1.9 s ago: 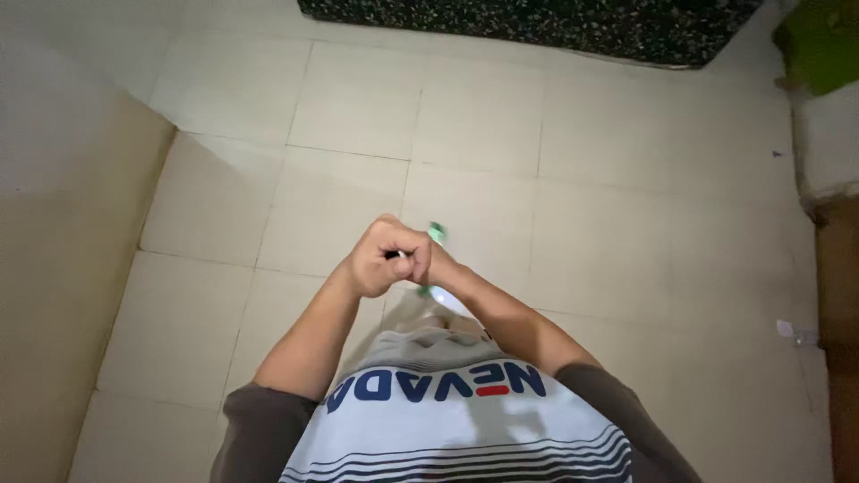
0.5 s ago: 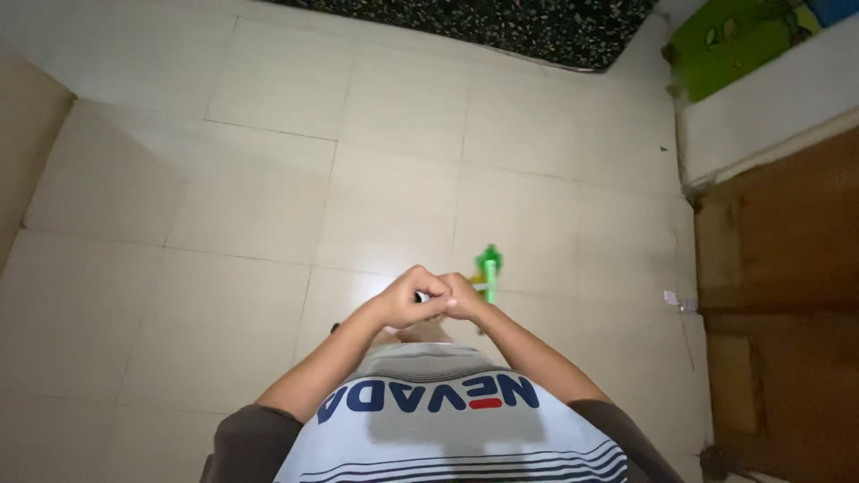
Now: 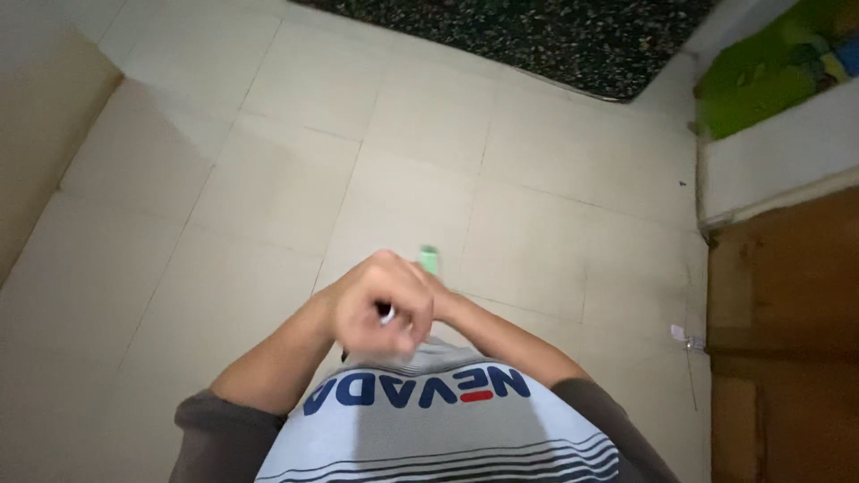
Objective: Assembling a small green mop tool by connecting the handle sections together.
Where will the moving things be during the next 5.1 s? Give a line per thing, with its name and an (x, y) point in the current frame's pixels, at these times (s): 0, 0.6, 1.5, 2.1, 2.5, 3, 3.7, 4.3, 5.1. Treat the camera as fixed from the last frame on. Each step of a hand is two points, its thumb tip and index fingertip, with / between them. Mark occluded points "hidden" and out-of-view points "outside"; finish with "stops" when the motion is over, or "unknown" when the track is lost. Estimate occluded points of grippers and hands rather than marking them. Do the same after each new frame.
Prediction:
green broom with pale blue handle: (428, 263) (406, 288) (162, 309) (436, 349) (345, 337) (393, 374) (297, 402) (366, 397) (24, 347)
left hand: (422, 332)/(406, 342) (389, 366)/(376, 368) (259, 325)/(242, 332) (340, 341)/(339, 355) (291, 463)/(279, 469) outside outside (207, 370)/(213, 393) (188, 388)/(175, 385)
right hand: (379, 297)/(378, 294) (373, 337)/(377, 335) (240, 311)/(254, 315) (352, 342)/(348, 340) (320, 365)/(317, 342) (378, 393)/(387, 394) (316, 425)/(324, 424) (261, 377)/(259, 373) (115, 374)/(116, 366)

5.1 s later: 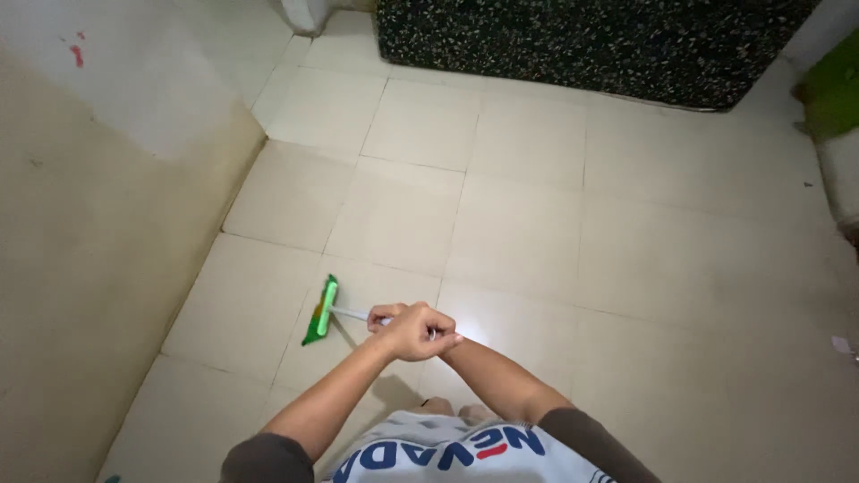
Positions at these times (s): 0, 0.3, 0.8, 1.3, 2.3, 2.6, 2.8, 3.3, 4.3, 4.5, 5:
green broom with pale blue handle: (327, 309) (458, 310) (676, 371) (564, 372) (558, 384) (651, 409) (562, 391) (359, 368) (415, 386) (460, 392) (749, 467)
left hand: (459, 342)/(441, 342) (477, 394)/(457, 391) (529, 341)/(525, 371) outside outside (534, 392)/(525, 422) (470, 466)/(461, 472) (387, 450)/(368, 451) outside outside (615, 432)/(608, 462)
right hand: (379, 339)/(372, 335) (428, 348)/(431, 353) (530, 361)/(538, 362) (526, 427)/(525, 421) (520, 427)/(516, 416) (520, 391)/(519, 390) (456, 404)/(451, 393) (359, 402)/(360, 407) (419, 408)/(435, 410) (454, 399)/(452, 400) (586, 426)/(582, 419)

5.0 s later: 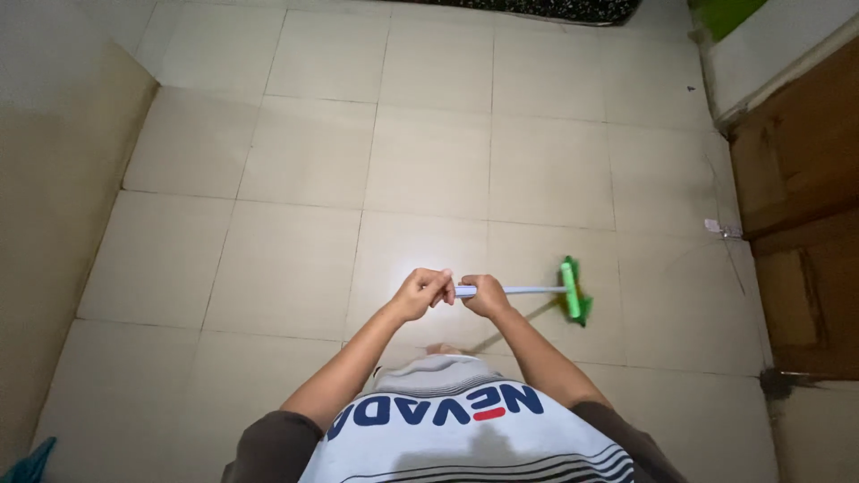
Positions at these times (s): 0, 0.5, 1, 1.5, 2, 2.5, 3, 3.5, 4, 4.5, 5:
green broom with pale blue handle: (569, 290) (376, 284) (432, 295) (228, 288) (358, 259) (326, 233) (471, 211) (463, 219) (438, 187) (252, 176) (408, 177)
left hand: (452, 273)/(452, 301) (440, 389)/(432, 383) (348, 308)/(361, 326) (305, 328)/(296, 331) (235, 316)/(236, 327) (293, 285)/(289, 291) (396, 232)/(394, 251) (435, 227)/(429, 242) (375, 194)/(379, 214) (277, 193)/(276, 203) (248, 162)/(277, 200)
right hand: (459, 293)/(457, 289) (384, 320)/(388, 327) (369, 306)/(372, 308) (282, 312)/(272, 311) (299, 298)/(313, 292) (309, 281)/(311, 282) (405, 259)/(403, 248) (418, 256)/(418, 257) (383, 236)/(381, 230) (279, 224)/(277, 227) (326, 213)/(330, 211)

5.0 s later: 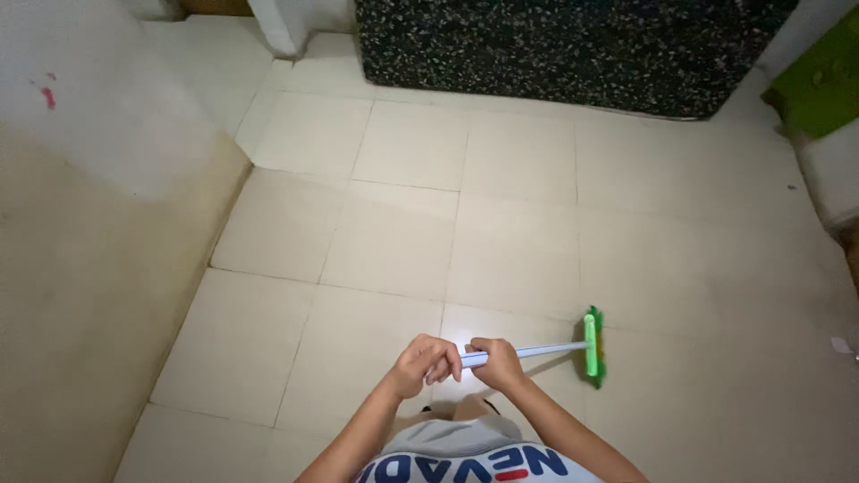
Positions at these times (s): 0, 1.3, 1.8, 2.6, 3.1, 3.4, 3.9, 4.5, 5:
green broom with pale blue handle: (589, 345) (466, 287) (536, 280) (322, 244) (450, 242) (480, 237) (255, 181) (495, 179) (393, 152)
left hand: (437, 341)/(452, 374) (404, 405)/(411, 389) (496, 301)/(484, 320) (411, 269)/(407, 270) (360, 221)/(358, 241) (359, 215)/(362, 239) (339, 188)/(326, 196) (437, 178)/(428, 191) (449, 128)/(446, 134)
right hand: (463, 354)/(466, 350) (411, 357)/(415, 348) (474, 327)/(472, 318) (358, 301)/(356, 295) (381, 266)/(377, 262) (404, 254)/(415, 261) (316, 215)/(297, 209) (443, 204)/(449, 214) (423, 203)/(420, 203)

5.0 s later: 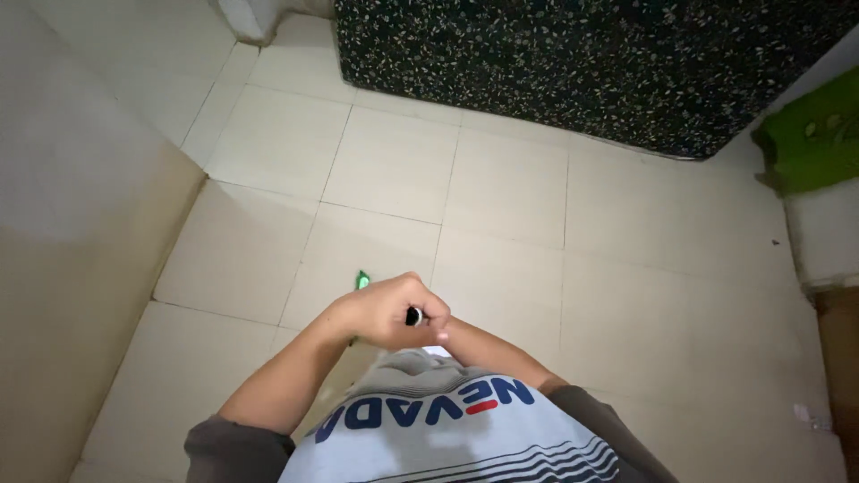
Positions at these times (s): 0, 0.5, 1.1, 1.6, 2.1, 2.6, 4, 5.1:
green broom with pale blue handle: (362, 283) (549, 303) (410, 254) (272, 200) (347, 218) (223, 188) (533, 230) (373, 159)
left hand: (434, 344)/(431, 349) (449, 298)/(437, 321) (361, 266)/(354, 287) (197, 285)/(213, 281) (241, 202)/(244, 234) (294, 198)/(277, 205) (443, 186)/(439, 211) (264, 123)/(266, 143)
right hand: (398, 307)/(394, 304) (457, 310)/(459, 312) (364, 296)/(368, 296) (263, 284)/(254, 282) (309, 266)/(312, 261) (260, 229)/(260, 229) (454, 243)/(451, 243) (322, 206)/(322, 206)

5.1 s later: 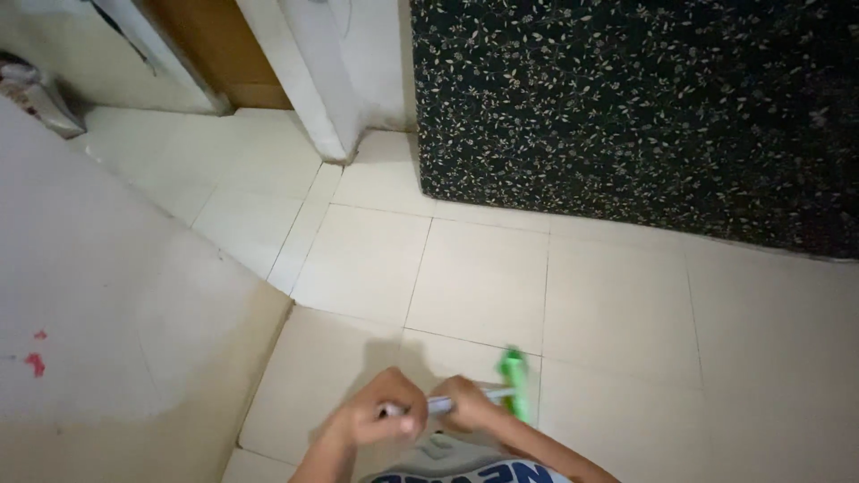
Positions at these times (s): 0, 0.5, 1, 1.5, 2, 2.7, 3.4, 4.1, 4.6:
green broom with pale blue handle: (515, 388) (455, 360) (468, 328) (612, 313) (628, 324) (486, 279) (533, 274) (596, 279) (445, 316)
left hand: (411, 422)/(406, 431) (340, 425)/(358, 436) (441, 369)/(428, 385) (568, 352)/(550, 372) (606, 344)/(590, 355) (569, 309)/(547, 314) (439, 252)/(430, 273) (471, 294)/(471, 305) (469, 258)/(454, 269)
right hand: (440, 415)/(438, 410) (406, 392)/(414, 393) (424, 380)/(425, 376) (518, 362)/(510, 350) (554, 364)/(548, 350) (500, 338)/(474, 323) (449, 310)/(442, 308) (494, 311)/(495, 311) (415, 299)/(413, 304)

